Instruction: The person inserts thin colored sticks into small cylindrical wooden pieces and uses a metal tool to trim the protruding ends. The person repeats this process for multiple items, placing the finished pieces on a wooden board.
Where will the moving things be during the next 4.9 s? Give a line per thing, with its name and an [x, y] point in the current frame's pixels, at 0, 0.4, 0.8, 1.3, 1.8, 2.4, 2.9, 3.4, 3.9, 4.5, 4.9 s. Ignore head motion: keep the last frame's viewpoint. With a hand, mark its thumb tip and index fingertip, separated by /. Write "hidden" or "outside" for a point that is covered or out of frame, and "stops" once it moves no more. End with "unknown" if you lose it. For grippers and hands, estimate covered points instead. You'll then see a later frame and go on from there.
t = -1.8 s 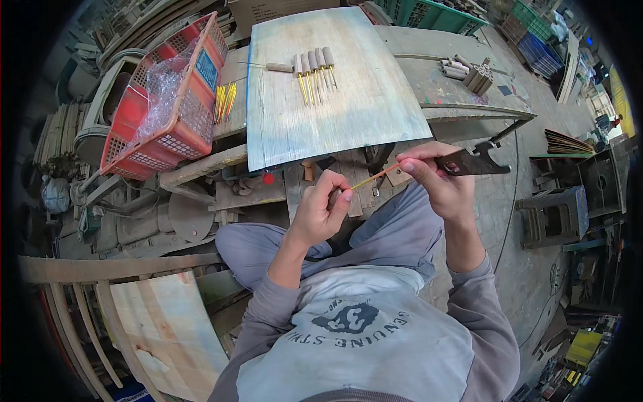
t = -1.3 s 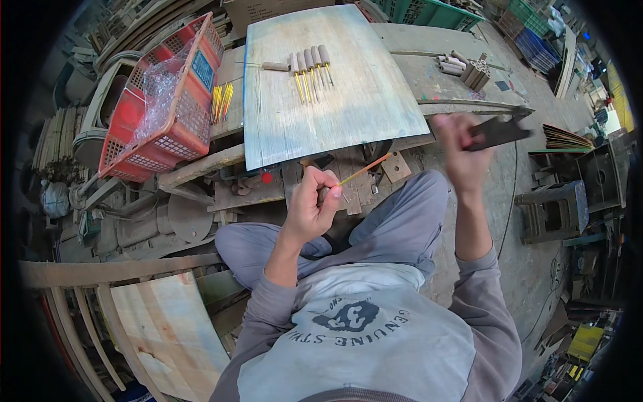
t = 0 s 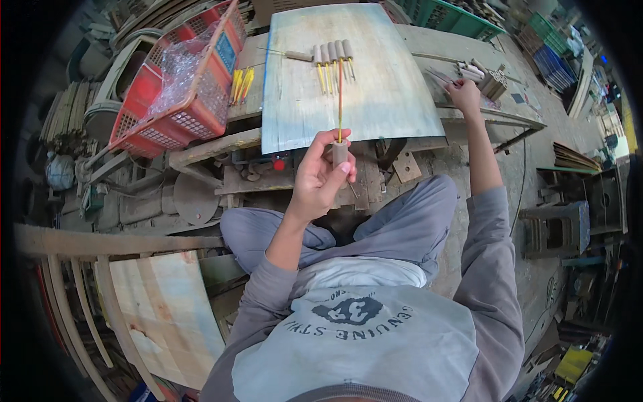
wooden cylinder with orange-tipped stick: [340, 153] [336, 160] [340, 161] [306, 156] [320, 18] [321, 42] stops
left hand: [350, 167]/[346, 132] [343, 169]/[340, 142] [350, 171]/[352, 150] [301, 164]/[294, 146] [275, 182]/[277, 172] [269, 202]/[271, 193] [271, 205]/[273, 195] [276, 205]/[279, 196] [267, 225]/[270, 216] [264, 225]/[268, 219] [273, 220]/[278, 215]
right hand: [446, 83]/[455, 84] [450, 98]/[429, 79] [424, 144]/[419, 137] [396, 166]/[391, 167] [371, 31]/[372, 30] [363, 40]/[365, 39] [369, 38]/[366, 33] [306, 83]/[306, 76] [255, 94]/[248, 96] [251, 90]/[246, 88] [338, 37]/[332, 35]

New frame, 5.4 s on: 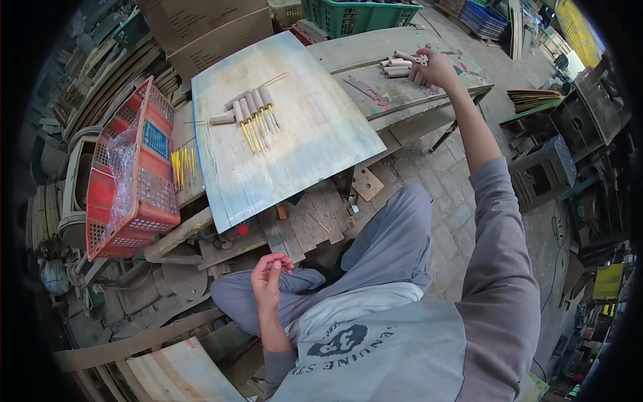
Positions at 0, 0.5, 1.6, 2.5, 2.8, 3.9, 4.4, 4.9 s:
yellow stick with red tip: hidden hidden [323, 225] [337, 243] [337, 241] [307, 227] [278, 216] [277, 211]
small hollow wooden cylinder: hidden [412, 55] [270, 234] [289, 236] [291, 236] [274, 253] [260, 248] [258, 248]
left hand: [278, 261]/[282, 255] [274, 269]/[276, 262] [276, 244]/[266, 220] [291, 246]/[288, 222] [295, 248]/[294, 223] [290, 243]/[284, 240] [270, 238]/[268, 238] [268, 237]/[267, 235]
right hand: [418, 64]/[420, 54] [417, 50]/[416, 47] [336, 222]/[325, 216] [311, 249]/[308, 235] [315, 250]/[309, 236] [339, 198]/[319, 167] [382, 89]/[381, 90] [387, 89]/[391, 88]

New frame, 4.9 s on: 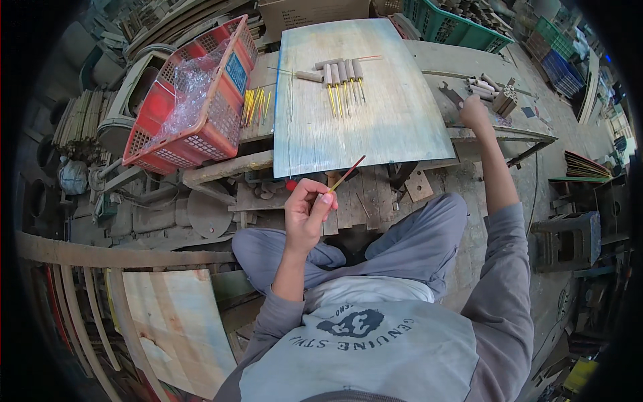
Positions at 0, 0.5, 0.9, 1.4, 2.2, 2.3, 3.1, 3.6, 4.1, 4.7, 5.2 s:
flat notched metal tool: [453, 96] [440, 162] [521, 159] [474, 173] [473, 181] [465, 154] [430, 185] [506, 164] [519, 172] [481, 180] [494, 182]
yellow stick with red tip: [347, 174] [369, 173] [384, 184] [389, 194] [402, 199] [401, 194] [389, 196] [387, 193] [386, 194] [386, 198] [402, 191]
small hollow wooden cylinder: [314, 202] [330, 199] [340, 204] [349, 210] [361, 213] [359, 212] [352, 210] [347, 212] [345, 212] [347, 215] [359, 201]
left hand: [329, 194]/[327, 193] [345, 190]/[343, 191] [356, 196]/[354, 196] [364, 205]/[361, 206] [376, 209]/[375, 210] [375, 207]/[375, 209] [369, 203]/[368, 206] [361, 207]/[360, 210] [361, 207]/[359, 209] [362, 208]/[359, 210] [378, 196]/[374, 194]
right hand: [465, 105]/[469, 105] [444, 168]/[454, 180] [487, 157]/[493, 173] [451, 177]/[456, 174] [423, 189]/[423, 186] [440, 177]/[441, 179] [429, 190]/[452, 198] [454, 170]/[468, 181] [441, 176]/[462, 193] [444, 178]/[451, 181] [431, 187]/[432, 184]

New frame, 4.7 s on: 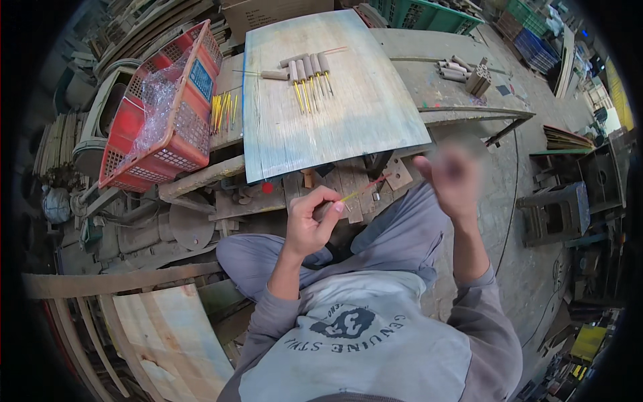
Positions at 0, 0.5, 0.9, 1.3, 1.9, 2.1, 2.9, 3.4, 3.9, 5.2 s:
flat notched metal tool: [460, 161] [474, 162] [461, 161] [414, 140] [382, 60] [349, 68] [430, 75] [390, 48] [255, 122] [261, 119]
yellow stick with red tip: [363, 189] [377, 181] [378, 176] [374, 163] [359, 71] [348, 79] [338, 87] stops
small hollow wooden cylinder: [323, 210] [334, 195] [337, 189] [324, 162] [339, 58] [336, 61] [329, 60] stops
small hollow wooden cylinder: hidden hidden hidden hidden hidden hidden hidden [349, 107] [238, 206] [222, 223]
left hand: [339, 201]/[336, 203] [353, 187]/[349, 186] [358, 188]/[351, 176] [296, 164]/[295, 154] [272, 178]/[274, 171] [267, 180]/[269, 173] [270, 186]/[271, 180] [310, 166]/[297, 137] [238, 204]/[237, 191] [227, 225]/[224, 213]
right hand: [421, 162]/[428, 164] [408, 172]/[408, 169] [414, 164]/[413, 165] [408, 163]/[408, 171] [370, 77]/[371, 84] [354, 83]/[363, 88] [446, 69]/[444, 68] [365, 96]/[396, 86] [264, 120]/[284, 121] [243, 87]/[236, 90]

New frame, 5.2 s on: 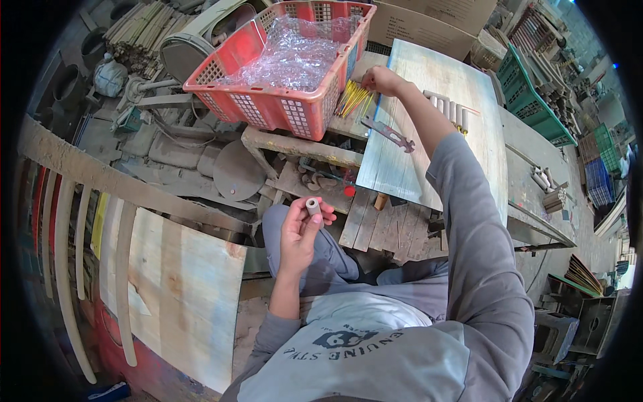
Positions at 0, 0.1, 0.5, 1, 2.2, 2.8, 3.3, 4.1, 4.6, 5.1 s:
small hollow wooden cylinder: [313, 208] [312, 208] [308, 208] [314, 203] [401, 235] [408, 241] [400, 242] [374, 229] [336, 220] [377, 226]
yellow stick with green tip: hidden hidden [356, 93] [386, 87] [447, 256] [454, 257] [452, 258] [408, 223] [372, 208] [422, 235]
right hand: [373, 89]/[365, 87] [374, 89]/[365, 87] [366, 93]/[362, 90] [410, 88]/[403, 86] [420, 250]/[427, 245] [430, 253]/[433, 247] [424, 256]/[430, 250] [433, 221]/[434, 198] [385, 152]/[373, 134] [413, 242]/[417, 232]

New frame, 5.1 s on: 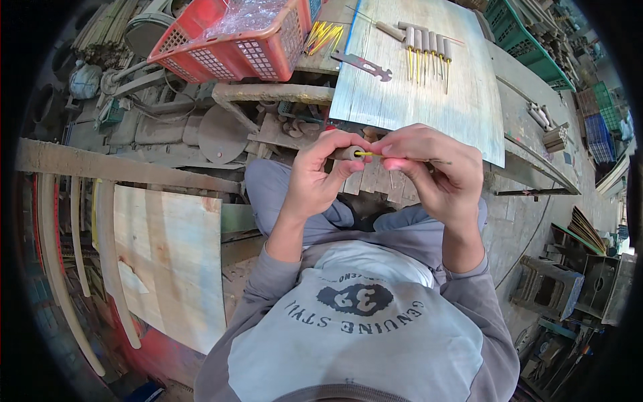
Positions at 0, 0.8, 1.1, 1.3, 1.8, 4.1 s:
flat notched metal tool: [362, 65] [362, 65] [362, 65] [362, 65] [355, 61] [506, 187]
small hollow wooden cylinder: [349, 154] [339, 165] [329, 167] [313, 166] [309, 166] [403, 170]
yellow stick with green tip: [400, 158] [403, 162] [388, 156] [348, 145] [341, 140] [438, 174]
left hand: [361, 162]/[362, 145] [359, 168]/[354, 156] [348, 165]/[343, 157] [328, 159]/[324, 154] [321, 159]/[318, 154] [418, 173]/[415, 168]
right hand: [386, 163]/[389, 150] [385, 170]/[389, 157] [390, 208]/[383, 136] [384, 58]/[390, 53] [369, 70]/[376, 63] [513, 180]/[518, 200]

